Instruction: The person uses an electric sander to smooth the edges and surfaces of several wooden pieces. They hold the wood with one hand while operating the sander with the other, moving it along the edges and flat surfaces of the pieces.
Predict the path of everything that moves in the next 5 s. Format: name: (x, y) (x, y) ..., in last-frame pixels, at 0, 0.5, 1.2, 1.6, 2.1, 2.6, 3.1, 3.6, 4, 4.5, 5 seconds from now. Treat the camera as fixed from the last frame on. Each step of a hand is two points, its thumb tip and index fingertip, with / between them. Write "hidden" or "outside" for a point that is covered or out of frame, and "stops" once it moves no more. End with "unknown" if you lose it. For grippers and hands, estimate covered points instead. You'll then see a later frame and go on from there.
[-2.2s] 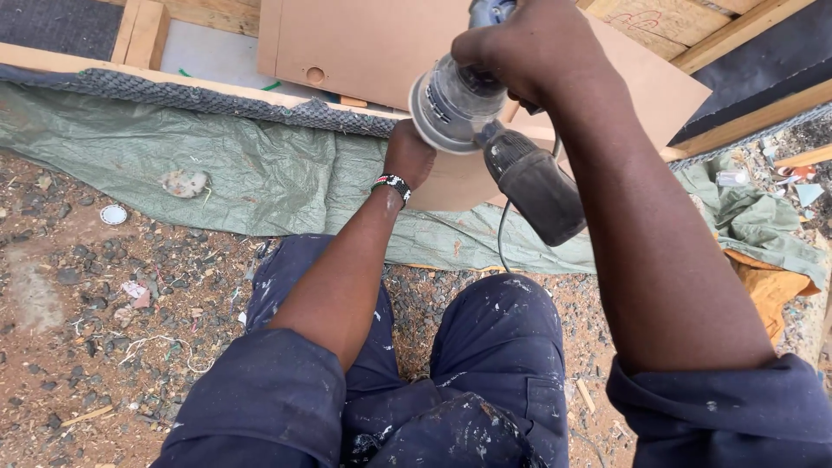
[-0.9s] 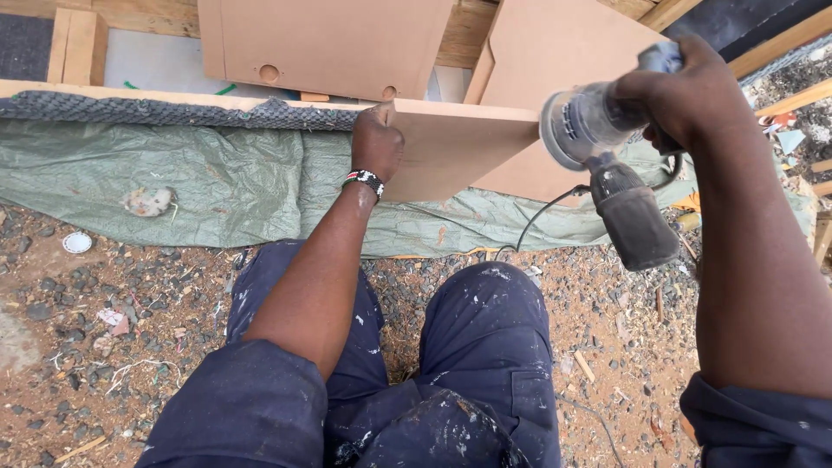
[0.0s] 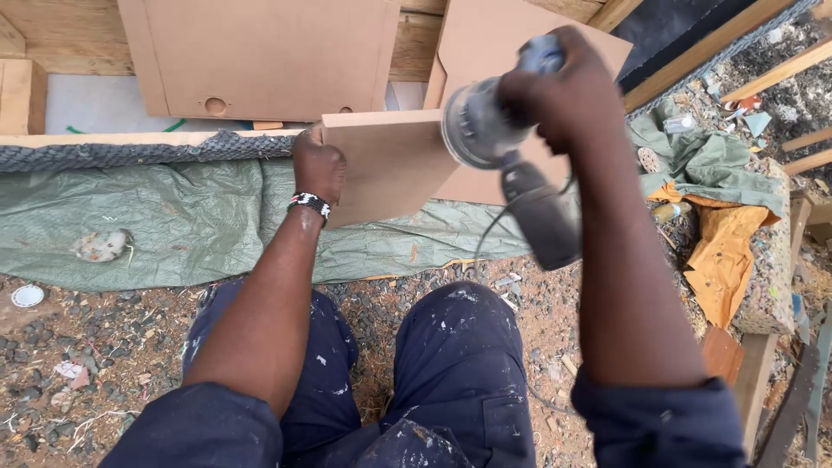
blue-grey electric orbital sander: (497, 114) (425, 99) (491, 109) (504, 127) (406, 127) (562, 136) (414, 145) (543, 135) (551, 197) (559, 165) (443, 146)
small rectangular MDF panel: (387, 161) (410, 166) (420, 167) (432, 185) (424, 190) (436, 186) (423, 193) (406, 174) (419, 166) (414, 169) (405, 176)
left hand: (330, 163)/(340, 123) (339, 163)/(349, 134) (348, 173)/(357, 138) (361, 196)/(365, 140) (366, 197)/(346, 134) (369, 191)/(371, 137) (380, 175)/(389, 162) (349, 179)/(355, 163) (453, 138)/(454, 139) (353, 175)/(347, 159) (323, 178)/(330, 159)
right hand: (512, 87)/(550, 38) (427, 72)/(438, 30) (495, 76)/(509, 49) (492, 85)/(505, 98) (388, 80)/(399, 89) (561, 101)/(571, 96) (400, 138)/(437, 80) (565, 112)/(588, 86) (562, 201)/(587, 188) (571, 180)/(612, 157) (444, 147)/(478, 123)

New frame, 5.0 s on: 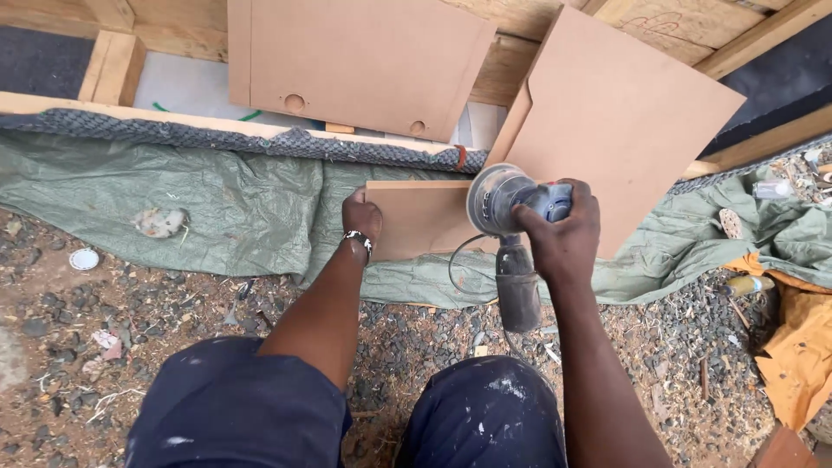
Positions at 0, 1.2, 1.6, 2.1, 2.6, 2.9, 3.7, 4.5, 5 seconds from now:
blue-grey electric orbital sander: (515, 204) (406, 181) (512, 195) (413, 194) (477, 206) (408, 204) (439, 194) (425, 211) (521, 212)
small rectangular MDF panel: (455, 217) (485, 226) (474, 224) (489, 232) (488, 230) (487, 230) (483, 228) (494, 227) (486, 225)
left hand: (373, 207)/(383, 190) (390, 214)/(400, 203) (391, 225)/(403, 207) (400, 220)/(406, 209) (395, 225)/(407, 209) (407, 218)/(402, 207) (405, 234)/(397, 206) (410, 216)/(404, 203) (391, 230)/(402, 198)
right hand: (517, 207)/(554, 187) (393, 181)/(424, 144) (516, 176)/(540, 154) (395, 187)/(425, 144) (470, 202)/(497, 165) (412, 195)/(426, 146) (426, 162)/(445, 174) (427, 203)/(446, 157) (533, 212)/(559, 186)

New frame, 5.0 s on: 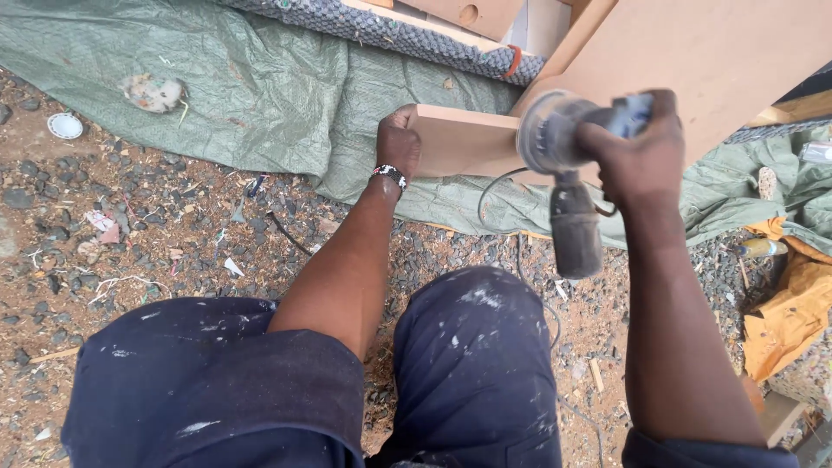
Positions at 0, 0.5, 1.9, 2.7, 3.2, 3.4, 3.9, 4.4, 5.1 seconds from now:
blue-grey electric orbital sander: (572, 133) (460, 99) (668, 185) (677, 184) (639, 189) (683, 199) (586, 179) (642, 196) (688, 184)
small rectangular MDF panel: (517, 149) (535, 155) (515, 180) (517, 188) (520, 189) (517, 184) (503, 184) (507, 180) (511, 178)
left hand: (409, 146)/(424, 109) (418, 132)/(425, 104) (482, 182)/(474, 168) (484, 197)/(478, 190) (483, 186)/(477, 181) (480, 183)/(476, 174) (478, 180)/(477, 170) (477, 175)/(475, 166) (475, 175)/(475, 163)
right hand: (589, 133)/(627, 103) (441, 124)/(494, 61) (696, 171)/(722, 153) (681, 155)/(694, 151) (654, 165)/(674, 142) (719, 185)/(746, 168) (590, 172)/(640, 135) (662, 190)/(693, 159) (714, 168)/(756, 150)

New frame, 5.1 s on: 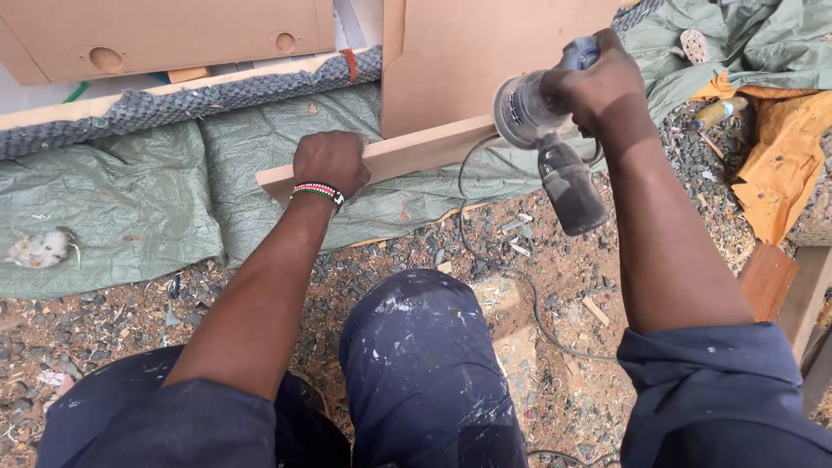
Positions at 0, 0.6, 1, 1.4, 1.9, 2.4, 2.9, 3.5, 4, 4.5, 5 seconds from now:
blue-grey electric orbital sander: (541, 104) (461, 127) (451, 118) (470, 110) (432, 100) (442, 92) (463, 82) (454, 114) (453, 111) (432, 118) (429, 107)
small rectangular MDF panel: (393, 157) (377, 162) (351, 152) (353, 155) (352, 158) (349, 160) (350, 160) (345, 162) stops
left hand: (356, 167)/(354, 156) (341, 162)/(338, 160) (324, 134)/(327, 124) (338, 163)/(332, 143) (345, 163)/(335, 148) (338, 165)/(328, 150) stops
right hand: (550, 80)/(588, 48) (454, 129)/(486, 95) (441, 140)/(477, 106) (468, 124)/(506, 98) (420, 79)/(446, 25) (438, 68)/(465, 24) (467, 66)/(491, 12) (450, 96)/(475, 62) (448, 92)/(474, 46) (428, 98)/(459, 65) (419, 87)/(453, 43)

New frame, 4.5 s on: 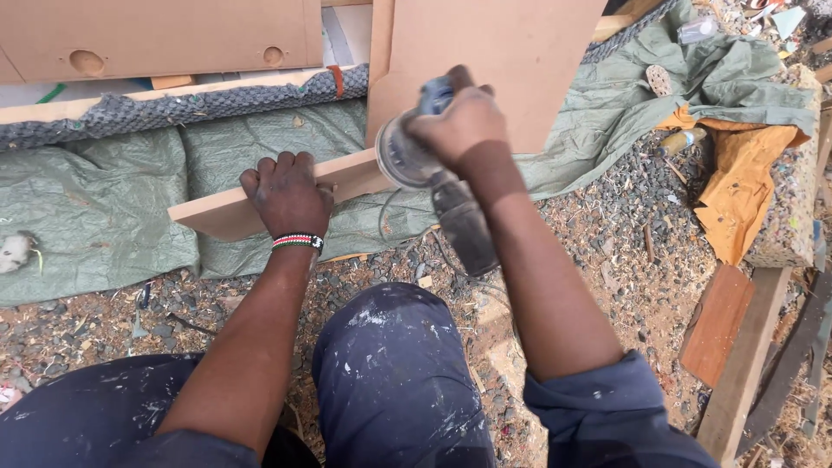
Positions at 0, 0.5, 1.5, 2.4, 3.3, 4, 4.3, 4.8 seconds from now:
blue-grey electric orbital sander: (419, 140) (416, 130) (376, 147) (387, 142) (418, 133) (402, 139) (418, 165) (363, 134)
small rectangular MDF panel: (328, 182) (328, 185) (310, 190) (318, 192) (377, 161) (355, 153) (345, 137) (362, 146)
left hand: (322, 186)/(309, 170) (320, 189)/(308, 174) (322, 190)/(307, 172) (326, 191)/(307, 177) (282, 193)/(264, 170) (248, 149)/(237, 143) (218, 133)/(231, 138) (258, 163)/(275, 173)
right hand: (415, 122)/(444, 88) (406, 110)/(438, 66) (347, 137)/(387, 91) (367, 139)/(399, 90) (420, 118)/(444, 62) (400, 155)/(426, 112) (415, 181)/(444, 144) (362, 157)/(374, 110)

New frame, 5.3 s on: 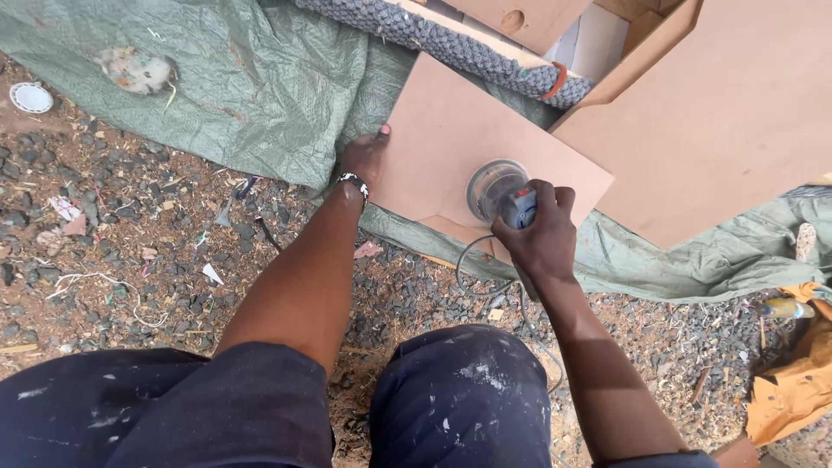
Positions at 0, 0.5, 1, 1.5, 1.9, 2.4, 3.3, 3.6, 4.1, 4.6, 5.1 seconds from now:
blue-grey electric orbital sander: (507, 199) (489, 210) (487, 188) (460, 182) (498, 156) (437, 162) (428, 141) (417, 108) (426, 125) (420, 111) (467, 190)
small rectangular MDF panel: (476, 164) (481, 167) (480, 169) (479, 165) (479, 168) (481, 166) (457, 185) (457, 183) (460, 186) (464, 189) (468, 183)
left hand: (390, 129)/(388, 144) (387, 128)/(388, 146) (385, 127)/(389, 146) (373, 117)/(391, 144) (372, 116)/(390, 143) (373, 114)/(396, 147) (374, 111)/(390, 143) (372, 109)/(389, 127) (372, 111)/(390, 130) (374, 110)/(391, 126) (398, 148)/(387, 145)
right hand: (499, 220)/(528, 186) (476, 232)/(506, 198) (474, 204)/(508, 171) (452, 201)/(476, 162) (487, 165)/(521, 136) (428, 181)/(455, 143) (423, 148)/(453, 114) (410, 107)/(447, 62) (421, 125)/(456, 86) (412, 107)/(450, 66) (461, 204)/(491, 171)

